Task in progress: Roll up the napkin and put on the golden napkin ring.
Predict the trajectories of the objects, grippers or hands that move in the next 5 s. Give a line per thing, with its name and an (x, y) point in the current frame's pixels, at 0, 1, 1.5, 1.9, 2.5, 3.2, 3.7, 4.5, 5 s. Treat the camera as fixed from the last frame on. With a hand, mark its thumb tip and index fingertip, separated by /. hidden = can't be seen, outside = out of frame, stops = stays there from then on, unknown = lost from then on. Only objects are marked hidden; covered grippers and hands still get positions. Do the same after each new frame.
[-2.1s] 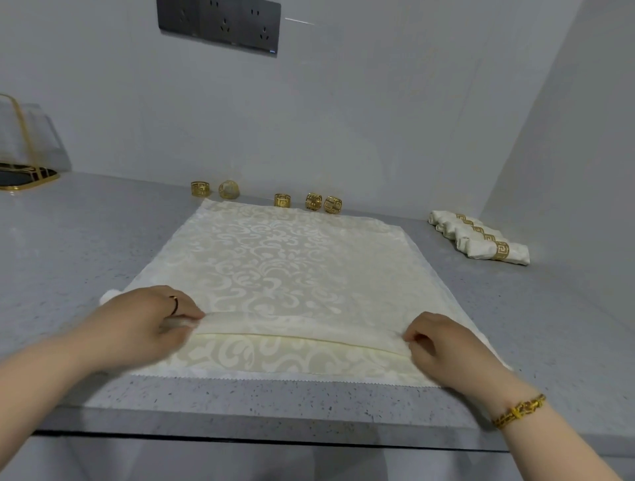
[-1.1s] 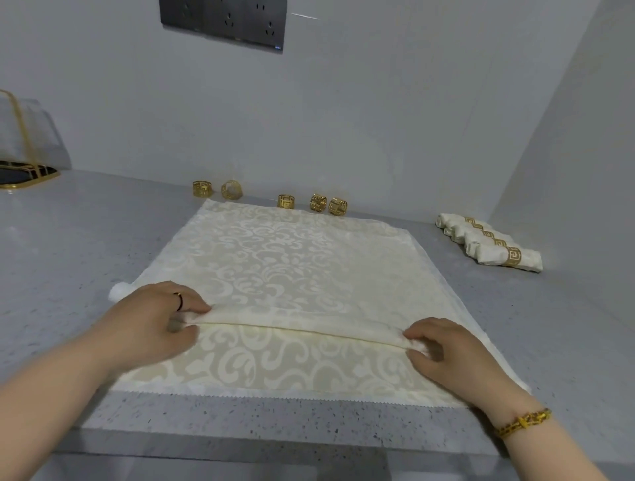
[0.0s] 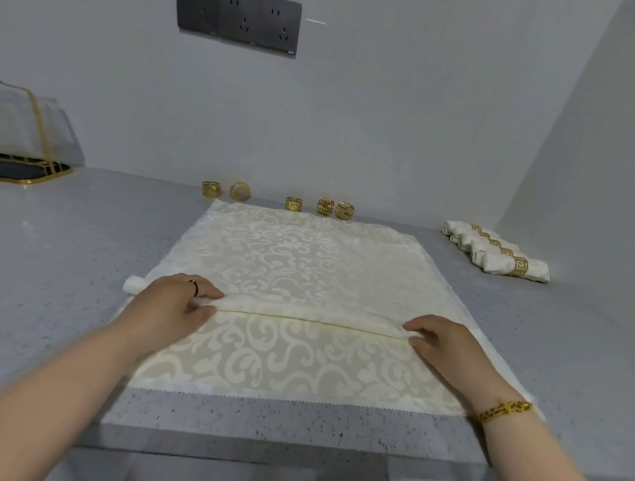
cream patterned cloth napkin: (306, 281) (308, 295) (308, 289) (308, 290) (307, 292) (307, 293) (305, 295) (308, 306) (308, 310)
left hand: (216, 303)/(231, 294) (220, 322)/(220, 311) (221, 292)/(200, 298) (216, 301)/(230, 288) (207, 285)/(214, 273) (210, 287)/(222, 278) (217, 299)/(232, 289) (216, 293)/(224, 284) (204, 301)/(219, 297)
right hand: (408, 333)/(398, 321) (411, 342)/(408, 333) (405, 306)/(409, 318) (399, 335)/(390, 324) (405, 316)/(404, 315) (402, 314)/(395, 313) (391, 328)/(390, 324) (413, 321)/(407, 319) (423, 328)/(410, 323)

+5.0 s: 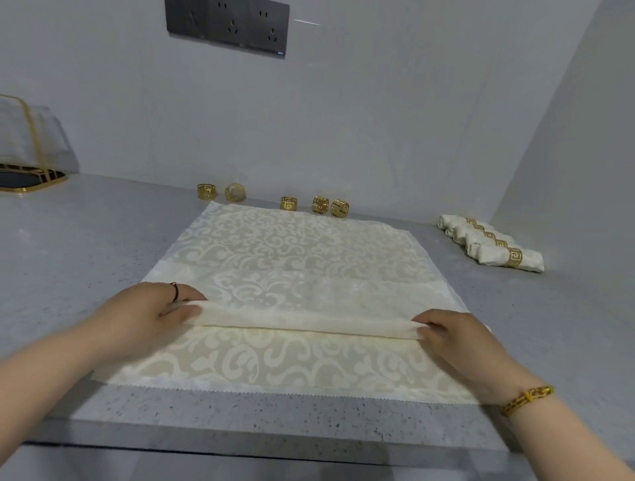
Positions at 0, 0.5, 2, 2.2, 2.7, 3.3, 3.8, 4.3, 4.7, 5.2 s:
cream patterned cloth napkin: (303, 305) (302, 307) (303, 310) (303, 322) (303, 311) (302, 326) (302, 317) (300, 320) (306, 321) (307, 321)
left hand: (200, 299)/(215, 295) (206, 302)/(214, 299) (204, 303)/(219, 302) (199, 314)/(203, 323) (205, 283)/(219, 278) (205, 309)/(197, 329) (208, 298)/(224, 282) (217, 300)/(226, 284) (213, 309)/(200, 303) (168, 290)/(160, 288)
right hand: (417, 319)/(404, 315) (409, 312)/(400, 312) (418, 323)/(410, 317) (425, 328)/(418, 331) (420, 317)/(407, 314) (416, 326)/(404, 325) (404, 307)/(393, 290) (248, 320)/(215, 303) (241, 323)/(214, 310) (241, 322)/(214, 309)

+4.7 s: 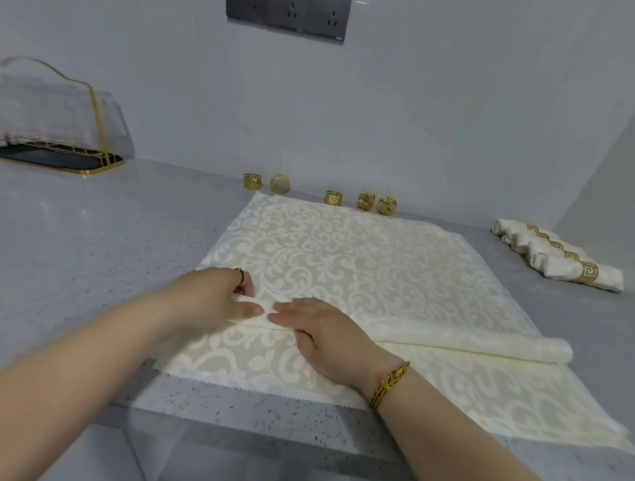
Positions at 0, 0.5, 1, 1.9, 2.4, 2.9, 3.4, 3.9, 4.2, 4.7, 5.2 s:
cream patterned cloth napkin: (363, 328) (365, 328) (372, 328) (413, 334) (410, 333) (419, 333) (421, 337) (425, 333) (430, 328) (428, 327) (395, 326)
left hand: (268, 306)/(254, 299) (228, 285)/(218, 281) (264, 280)/(261, 300) (352, 295)/(355, 291) (363, 304)/(370, 281) (435, 355)/(403, 300) (422, 320)/(427, 301) (419, 316)/(421, 295) (428, 298)/(420, 286) (433, 327)/(413, 255) (348, 319)/(359, 314)
right hand: (297, 324)/(267, 307) (296, 323)/(268, 306) (297, 329)/(270, 304) (355, 347)/(332, 320) (426, 321)/(403, 311) (430, 329)/(411, 314) (549, 331)/(556, 311) (472, 298)/(471, 299) (447, 321)/(456, 306) (431, 321)/(464, 288) (433, 318)/(429, 276)

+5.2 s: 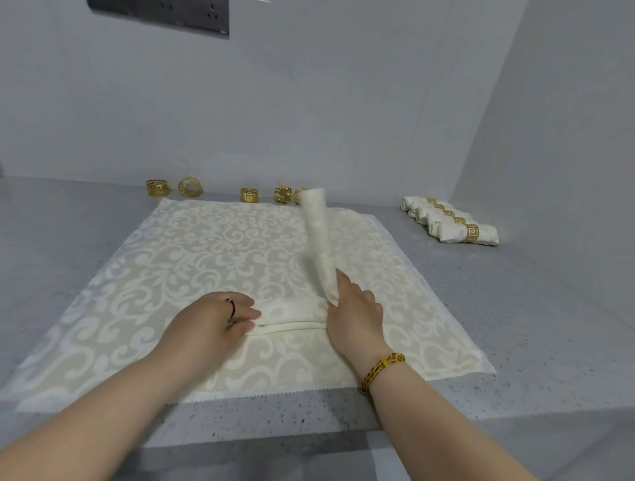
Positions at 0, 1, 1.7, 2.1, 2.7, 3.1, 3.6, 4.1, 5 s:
cream patterned cloth napkin: (301, 309) (287, 313) (271, 322) (288, 308) (287, 315) (302, 315) (306, 299) (230, 251) (219, 252)
left hand: (251, 312)/(264, 304) (259, 296)/(257, 264) (256, 329)/(264, 278) (285, 313)/(277, 298) (291, 273)/(288, 276) (304, 286)/(296, 302) (321, 283)/(308, 288) (234, 218)/(235, 232) (218, 224)/(221, 232)
right hand: (335, 295)/(330, 257) (329, 319)/(311, 280) (305, 350)/(289, 334) (310, 306)/(292, 296) (303, 307)/(302, 307) (312, 305)/(308, 294) (322, 281)/(329, 261) (304, 221)/(307, 216) (306, 191)/(300, 197)

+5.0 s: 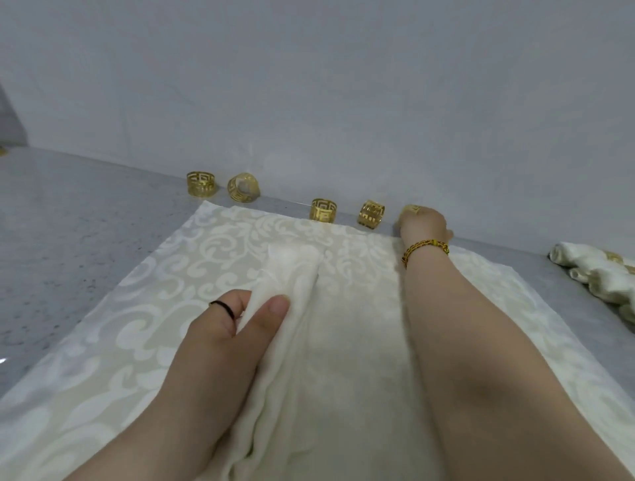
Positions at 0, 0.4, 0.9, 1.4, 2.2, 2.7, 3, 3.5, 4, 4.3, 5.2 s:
cream patterned cloth napkin: (273, 357) (284, 355) (380, 460) outside outside outside outside outside outside outside outside
golden napkin ring: (411, 216) (434, 336) outside (569, 454) outside outside outside outside outside (431, 477) outside
left hand: (278, 292)/(283, 309) (284, 289)/(286, 297) (430, 385)/(419, 384) (453, 450)/(447, 476) outside outside outside outside/(555, 428) outside/(518, 418) outside/(456, 401) (411, 459)/(417, 476)
right hand: (413, 215)/(401, 223) (428, 336)/(445, 352) outside/(474, 396) (542, 464)/(553, 399) outside/(567, 458) outside outside outside outside (554, 480)/outside (577, 435)/(568, 455)

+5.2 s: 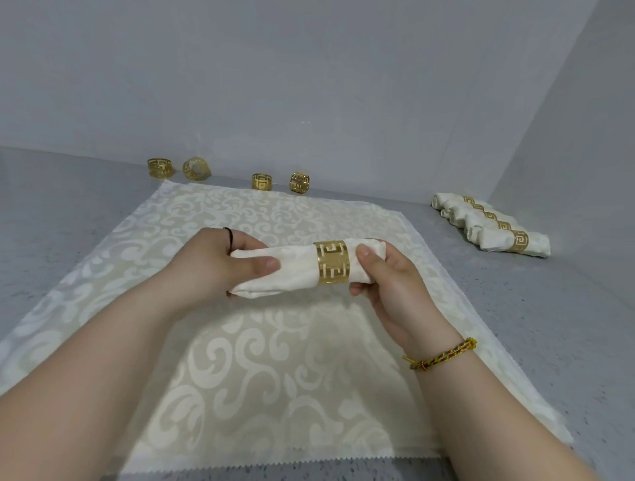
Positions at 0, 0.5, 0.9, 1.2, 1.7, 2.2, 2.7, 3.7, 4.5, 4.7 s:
cream patterned cloth napkin: (308, 267) (287, 282) (291, 279) (292, 281) (298, 295) (292, 296) (304, 293) (479, 269) (527, 253) (526, 254)
golden napkin ring: (331, 262) (299, 281) (291, 278) (291, 282) (302, 296) (303, 296) (312, 296) (493, 271) (536, 255) (537, 256)
left hand: (278, 258)/(277, 258) (313, 298)/(317, 251) (298, 286)/(315, 246) (297, 292)/(312, 250) (283, 314)/(284, 246) (256, 316)/(270, 278) (266, 301)/(270, 278) (448, 278)/(444, 245) (508, 254)/(496, 231) (513, 261)/(497, 228)
right hand: (353, 246)/(344, 250) (327, 261)/(321, 266) (339, 259)/(332, 270) (339, 263)/(333, 274) (324, 304)/(319, 269) (295, 307)/(293, 264) (327, 304)/(346, 244) (525, 279)/(536, 280) (550, 268)/(537, 259) (547, 271)/(540, 255)

